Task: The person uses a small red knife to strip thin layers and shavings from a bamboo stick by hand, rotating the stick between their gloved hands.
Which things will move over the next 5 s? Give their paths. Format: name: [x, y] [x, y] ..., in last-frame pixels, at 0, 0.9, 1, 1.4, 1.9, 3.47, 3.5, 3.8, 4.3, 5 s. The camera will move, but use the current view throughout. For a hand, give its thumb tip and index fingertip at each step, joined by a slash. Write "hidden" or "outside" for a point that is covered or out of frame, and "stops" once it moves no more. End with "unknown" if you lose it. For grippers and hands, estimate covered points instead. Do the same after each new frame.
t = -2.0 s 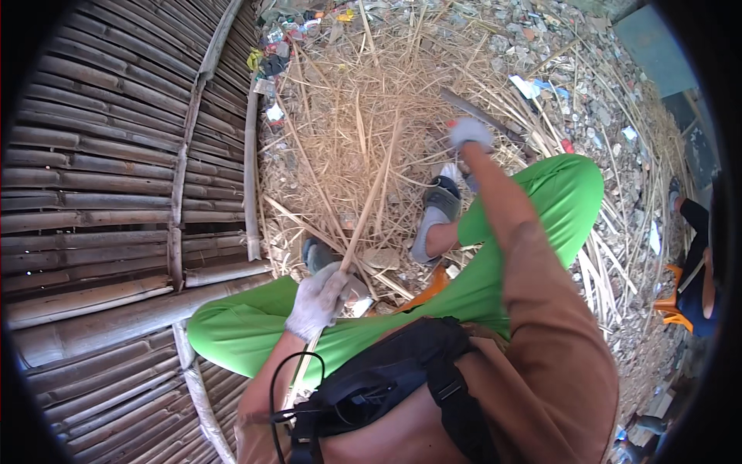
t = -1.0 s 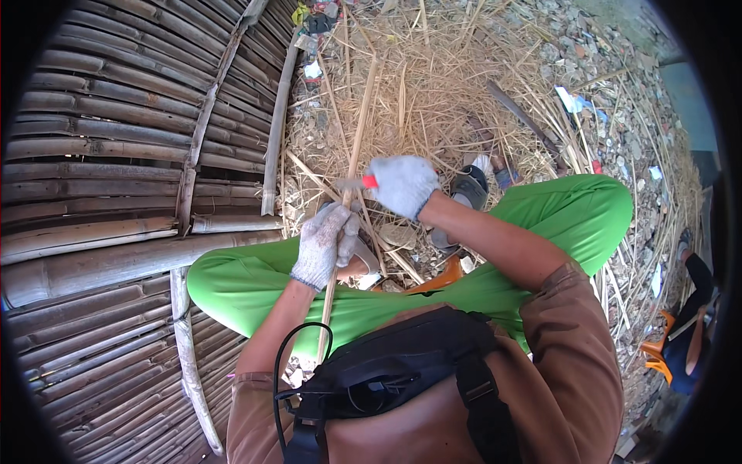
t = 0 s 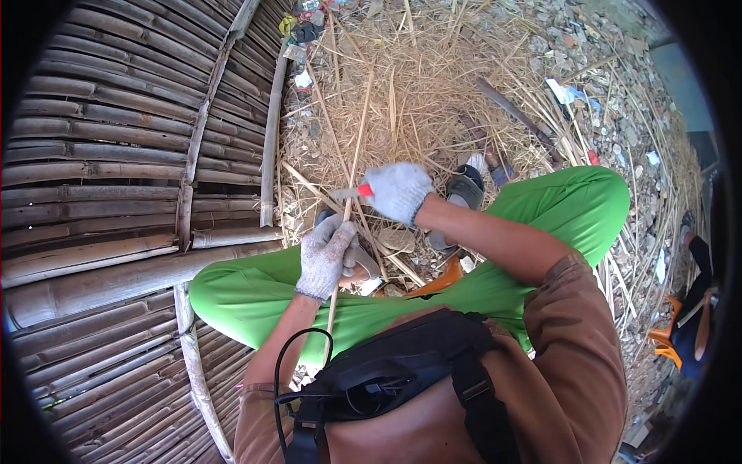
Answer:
long pale bamboo stick: [345, 220] [352, 220] [350, 220] [368, 232] [352, 216] [342, 212] [343, 211] [351, 217] [364, 213] [344, 204]
small red-handled knife: [364, 190] [375, 175] [374, 166] [434, 108] [457, 94] [361, 184] [362, 178] [390, 125] [492, 77] [379, 145]
left hand: [350, 226]/[355, 227] [355, 228]/[358, 232] [354, 228]/[357, 232] [367, 240]/[370, 235] [357, 227]/[359, 227] [333, 219]/[352, 224] [334, 222]/[353, 226] [342, 227]/[359, 236] [346, 235]/[364, 248] [338, 217]/[358, 222]
right hand: [371, 192]/[381, 187] [381, 178]/[389, 172] [381, 170]/[388, 166] [441, 112]/[445, 111] [448, 95]/[457, 101] [363, 185]/[374, 180] [365, 177]/[376, 173] [392, 129]/[401, 125] [489, 78]/[495, 87] [375, 146]/[389, 145]

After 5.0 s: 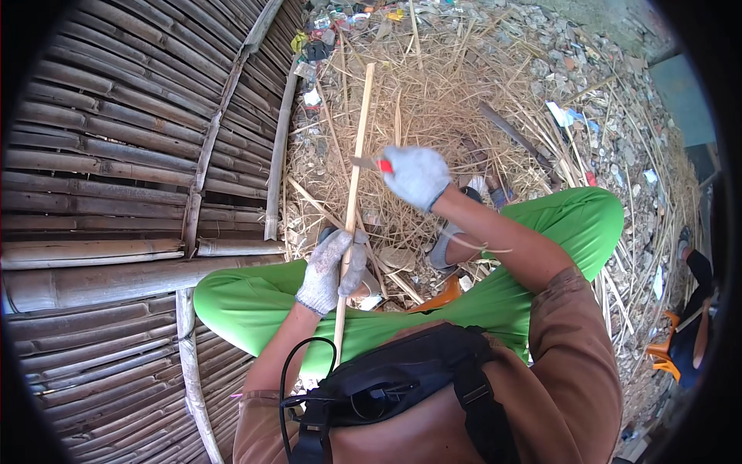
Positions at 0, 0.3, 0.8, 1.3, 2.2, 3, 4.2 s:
long pale bamboo stick: [350, 220] [346, 227] [369, 238] [363, 221] [342, 224] [362, 225] [361, 230]
small red-handled knife: [385, 166] [364, 215] [435, 99] [419, 130] [359, 204] [460, 88] [389, 173]
left hand: [344, 233]/[363, 238] [342, 236]/[356, 240] [359, 255]/[374, 268] [353, 242]/[369, 248] [342, 229]/[353, 226] [353, 246]/[368, 244] [360, 247]/[367, 243]
right hand: [381, 167]/[395, 166] [366, 216]/[376, 209] [436, 102]/[443, 104] [401, 128]/[415, 141] [363, 204]/[372, 197] [461, 91]/[466, 96] [391, 178]/[403, 174]

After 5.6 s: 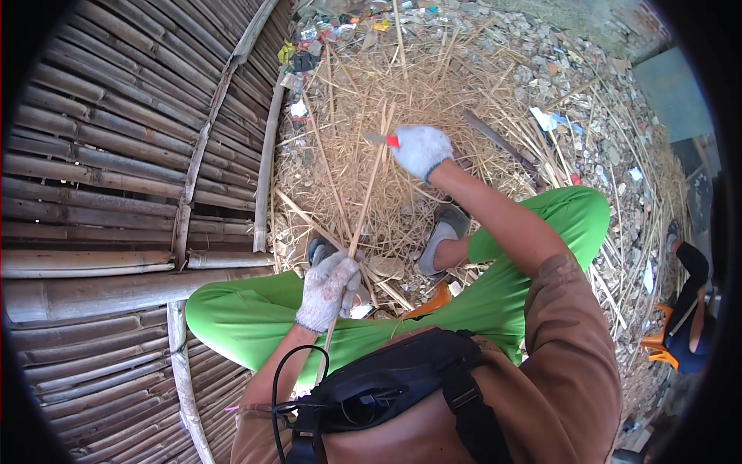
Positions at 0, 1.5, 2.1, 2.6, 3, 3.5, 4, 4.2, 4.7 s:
small red-handled knife: [392, 142] [371, 184] [360, 216] [398, 137] [390, 152] [361, 191] [363, 200] [359, 214] [393, 118]
left hand: [351, 261]/[360, 258] [348, 248]/[351, 249] [346, 249]/[350, 256] [349, 260]/[355, 255] [342, 247]/[351, 245] [342, 252]/[352, 253] [346, 247]/[354, 250] [343, 251]/[351, 256] [347, 259]/[357, 258]
right hand: [391, 145]/[402, 144] [370, 186]/[383, 186] [362, 219]/[375, 215] [399, 140]/[409, 141] [387, 153]/[399, 157] [366, 195]/[376, 192] [367, 204]/[378, 201] [361, 219]/[373, 213] [399, 123]/[406, 120]

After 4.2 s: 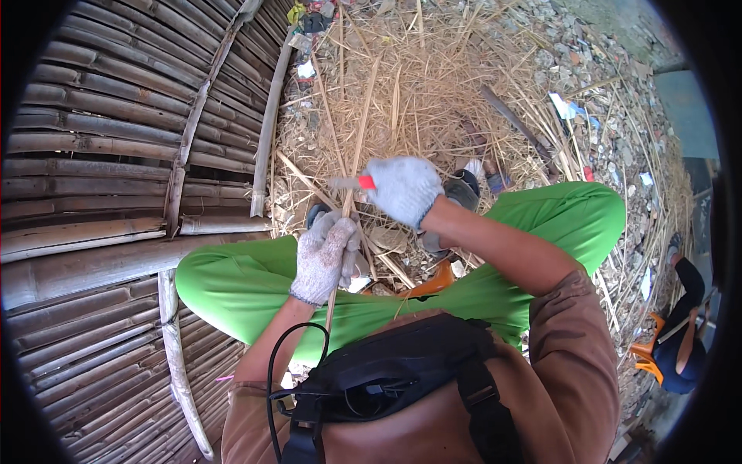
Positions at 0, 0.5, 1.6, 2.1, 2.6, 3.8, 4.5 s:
long pale bamboo stick: [345, 213] [356, 211] [353, 213] [353, 199] [338, 199] [344, 202] [353, 201]
small red-handled knife: [366, 182] [410, 83] [392, 102] [432, 82] [353, 179] [360, 189] [433, 65]
left hand: [348, 222]/[356, 228] [352, 231]/[362, 229] [344, 231]/[362, 236] [335, 220]/[357, 229] [327, 215]/[348, 217] [343, 219]/[351, 215] [354, 227]/[358, 223]
right hand: [368, 187]/[382, 182] [416, 89]/[423, 88] [398, 106]/[410, 106] [427, 85]/[434, 90] [362, 181]/[371, 171] [365, 188]/[377, 182] [431, 70]/[439, 74]

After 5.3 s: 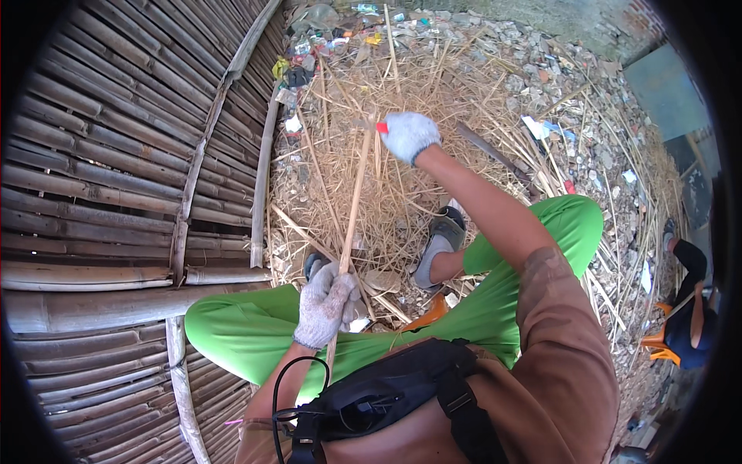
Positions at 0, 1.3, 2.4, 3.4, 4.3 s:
long pale bamboo stick: [345, 255] [321, 251] [323, 246] [323, 245] [335, 263]
small red-handled knife: [381, 128] [343, 207] [334, 209] [334, 221] [372, 118]
left hand: [348, 280]/[351, 283] [323, 259]/[334, 255] [323, 265]/[335, 260] [327, 265]/[332, 259] [337, 273]/[343, 274]
right hand: [382, 133]/[391, 133] [342, 207]/[355, 205] [338, 206]/[350, 202] [338, 222]/[347, 215] [371, 127]/[379, 127]

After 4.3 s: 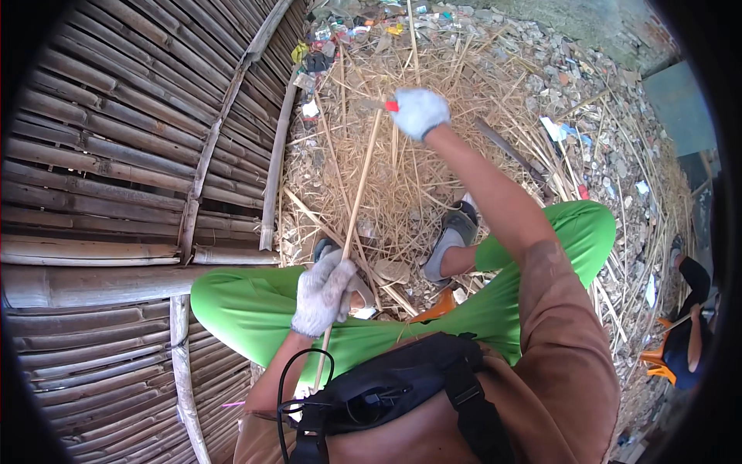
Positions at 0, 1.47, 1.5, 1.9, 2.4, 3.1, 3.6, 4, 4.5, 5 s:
long pale bamboo stick: [347, 249] [355, 239] [356, 239] [395, 232] [338, 221] [360, 223] [260, 179] [332, 97] [291, 100] [388, 143]
small red-handled knife: [391, 106] [379, 164] [379, 163] [435, 143] [502, 197] [559, 345] [412, 174] [392, 187] [412, 170] [438, 137]
left hand: [349, 260]/[354, 260] [514, 292]/[514, 283] [507, 286]/[509, 276] [399, 216]/[393, 203] [336, 208]/[346, 194] [349, 210]/[355, 190] [348, 188]/[350, 180] [352, 156]/[333, 132] [295, 134]/[300, 121] [384, 163]/[388, 150]
right hand: [389, 114]/[397, 115] [352, 166]/[356, 182] [355, 163]/[358, 180] [413, 137]/[408, 156] [472, 215]/[436, 239] [613, 303]/[583, 334] [396, 182]/[399, 166] [366, 190]/[367, 201] [385, 169]/[380, 173] [411, 131]/[401, 130]

